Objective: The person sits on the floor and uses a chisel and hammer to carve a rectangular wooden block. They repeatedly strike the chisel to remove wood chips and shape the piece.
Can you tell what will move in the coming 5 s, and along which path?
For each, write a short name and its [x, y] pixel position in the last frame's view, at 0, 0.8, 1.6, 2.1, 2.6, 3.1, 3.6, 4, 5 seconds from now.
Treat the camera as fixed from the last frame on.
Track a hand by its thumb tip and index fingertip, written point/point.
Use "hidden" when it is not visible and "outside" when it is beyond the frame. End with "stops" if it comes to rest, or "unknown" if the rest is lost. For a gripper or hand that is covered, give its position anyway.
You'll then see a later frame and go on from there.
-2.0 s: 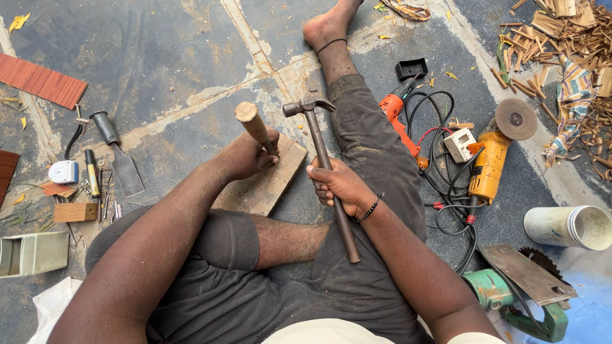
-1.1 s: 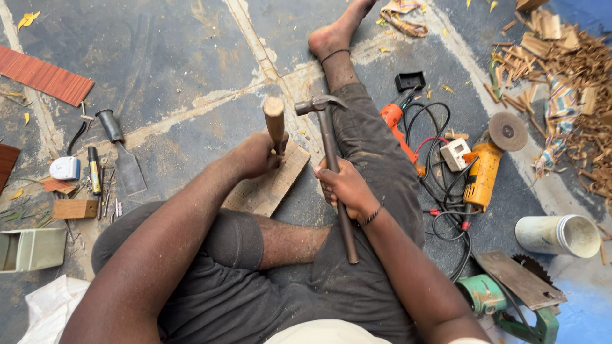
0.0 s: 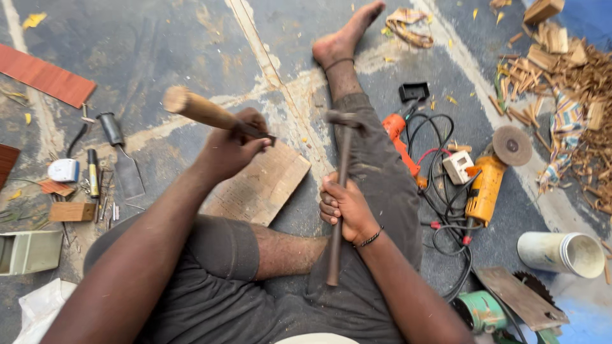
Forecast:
wooden-handled chisel: [222, 118] [228, 165] [218, 190] [222, 194] [229, 193] [221, 190] [219, 189] [221, 189] [253, 164]
metal claw hammer: [340, 186] [311, 188] [317, 186] [318, 186] [325, 182] [320, 184] [320, 183] [320, 183] [373, 140]
left hand: [266, 144]/[263, 137] [253, 176]/[250, 173] [255, 182]/[256, 170] [253, 181]/[257, 168] [257, 181]/[254, 168] [251, 180]/[254, 167] [252, 179]/[254, 165] [253, 180]/[254, 166] [264, 173]/[255, 168]
right hand: [325, 180]/[328, 187] [294, 184]/[299, 194] [300, 179]/[304, 188] [303, 179]/[307, 186] [309, 176]/[310, 184] [304, 177]/[306, 186] [304, 176]/[305, 185] [305, 176]/[305, 185] [337, 160]/[346, 154]

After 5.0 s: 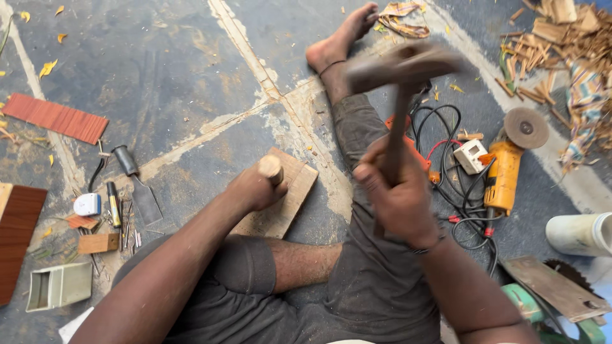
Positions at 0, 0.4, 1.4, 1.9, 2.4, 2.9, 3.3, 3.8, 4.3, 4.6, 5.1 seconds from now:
wooden-handled chisel: [274, 175] [291, 154] [250, 122] [276, 140] [286, 146] [281, 143] [250, 158] [263, 143] [258, 145] [253, 155] [255, 153]
metal claw hammer: [395, 143] [374, 105] [357, 185] [346, 189] [351, 175] [359, 126] [335, 200] stops
left hand: [285, 183]/[275, 178] [292, 174]/[287, 166] [264, 149]/[256, 149] [284, 162]/[277, 162] [286, 169]/[278, 165] [281, 168]/[275, 161] [259, 173]/[263, 165] [282, 176]/[281, 176] [285, 180]/[281, 174] [278, 186]/[281, 177] [282, 183]/[283, 177]
right hand: [359, 169]/[368, 160] [370, 114]/[380, 116] [344, 179]/[346, 180] [330, 183]/[336, 185] [331, 178]/[335, 180] [357, 138]/[363, 131] [319, 195]/[324, 197] [315, 199]/[318, 200] [318, 196]/[319, 200] stops

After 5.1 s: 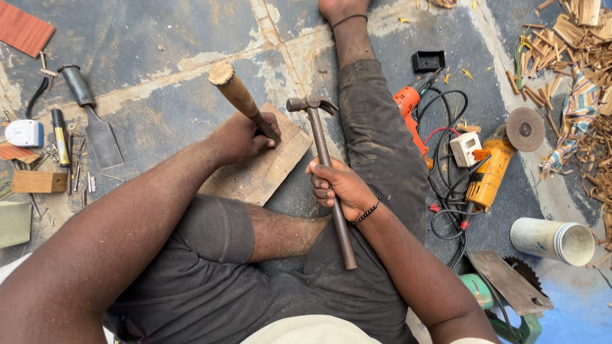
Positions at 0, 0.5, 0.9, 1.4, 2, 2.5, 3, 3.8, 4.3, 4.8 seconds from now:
wooden-handled chisel: [247, 104] [249, 106] [250, 106] [253, 106] [263, 109] [262, 107] [258, 105] [256, 100] [244, 94] [243, 99]
metal claw hammer: [327, 174] [327, 171] [324, 172] [335, 152] [327, 46] [400, 48] [337, 48] [349, 123] [354, 142] [346, 142]
left hand: [273, 145]/[274, 139] [273, 146]/[273, 137] [273, 146]/[273, 139] [272, 145]/[273, 138] [276, 150]/[278, 142] [277, 150]/[278, 144] [277, 151]/[279, 145] [291, 139]/[280, 137] [287, 125]/[275, 135] [286, 129]/[272, 140]
right hand: [314, 166]/[312, 171] [313, 165]/[311, 170] [310, 167]/[309, 171] [315, 160]/[317, 161] [326, 68]/[351, 63] [366, 29]/[373, 48] [332, 58]/[331, 50] [326, 120]/[336, 132] [342, 133]/[347, 141] [331, 133]/[335, 138]

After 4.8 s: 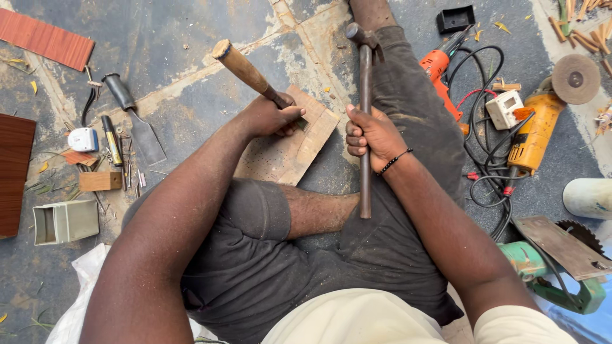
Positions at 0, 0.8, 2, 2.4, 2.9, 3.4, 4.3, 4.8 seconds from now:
wooden-handled chisel: [259, 83] [246, 82] [255, 83] [260, 82] [266, 83] [270, 84] [279, 81] [270, 103]
metal claw hammer: [365, 115] [364, 119] [358, 117] [367, 113] [387, 38] outside [359, 56] [370, 103]
left hand: [303, 109]/[291, 121] [293, 107]/[284, 119] [299, 108]/[285, 124] [301, 107]/[285, 123] [303, 108]/[289, 119] [303, 111]/[291, 116] [304, 113]/[293, 116] [298, 125]/[294, 126]
right hand: [348, 106]/[353, 112] [349, 109]/[353, 113] [339, 115]/[352, 125] [343, 122]/[357, 135] [341, 37]/[359, 55] outside [335, 68]/[352, 81] [353, 95]/[362, 107]

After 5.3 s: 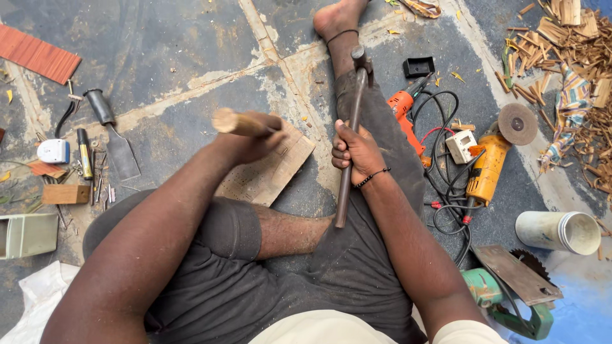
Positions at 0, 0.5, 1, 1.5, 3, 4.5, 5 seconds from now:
wooden-handled chisel: [249, 126] [280, 135] [259, 110] [256, 118] [278, 125] [296, 133] [275, 117]
metal claw hammer: [352, 132] [348, 135] [346, 135] [340, 133] [342, 140] [498, 72] [368, 138]
left hand: [284, 139]/[276, 144] [293, 172]/[280, 165] [276, 129]/[271, 131] [278, 146]/[276, 137] [287, 151]/[288, 143] [288, 150]/[291, 143] [293, 147]/[294, 146]
right hand: [338, 121]/[345, 131] [334, 124]/[339, 128] [332, 126]/[338, 131] [326, 124]/[333, 129] [328, 127]/[332, 132] [427, 78]/[428, 87] [348, 136]/[354, 143]

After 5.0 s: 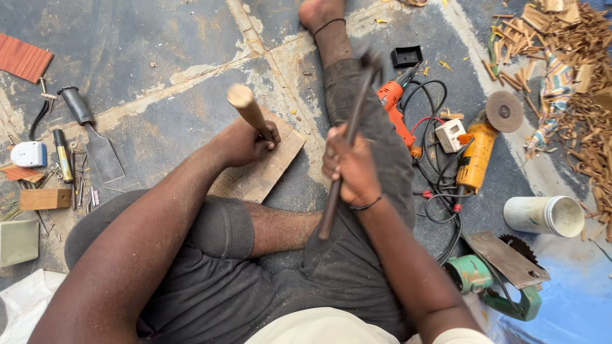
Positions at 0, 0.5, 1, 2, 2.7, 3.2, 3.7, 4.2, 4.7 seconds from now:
wooden-handled chisel: [254, 117] [222, 114] [266, 122] [295, 109] [245, 94] [250, 95] [249, 101] [252, 96] [251, 101]
metal claw hammer: [349, 139] [329, 156] [326, 153] [324, 156] [332, 152] [333, 141] [349, 64] [319, 44] [305, 54]
left hand: [273, 148]/[274, 146] [263, 126]/[270, 129] [261, 145]/[264, 142] [273, 137]/[276, 135] [266, 135]/[263, 127] [269, 135]/[264, 127] [269, 139]/[264, 134] stops
right hand: [329, 137]/[335, 144] [314, 150]/[319, 154] [312, 149]/[315, 151] [311, 151]/[315, 154] [315, 155]/[322, 158] [311, 149]/[317, 155] [315, 77]/[316, 81] [313, 47]/[322, 47] [315, 74]/[324, 66]

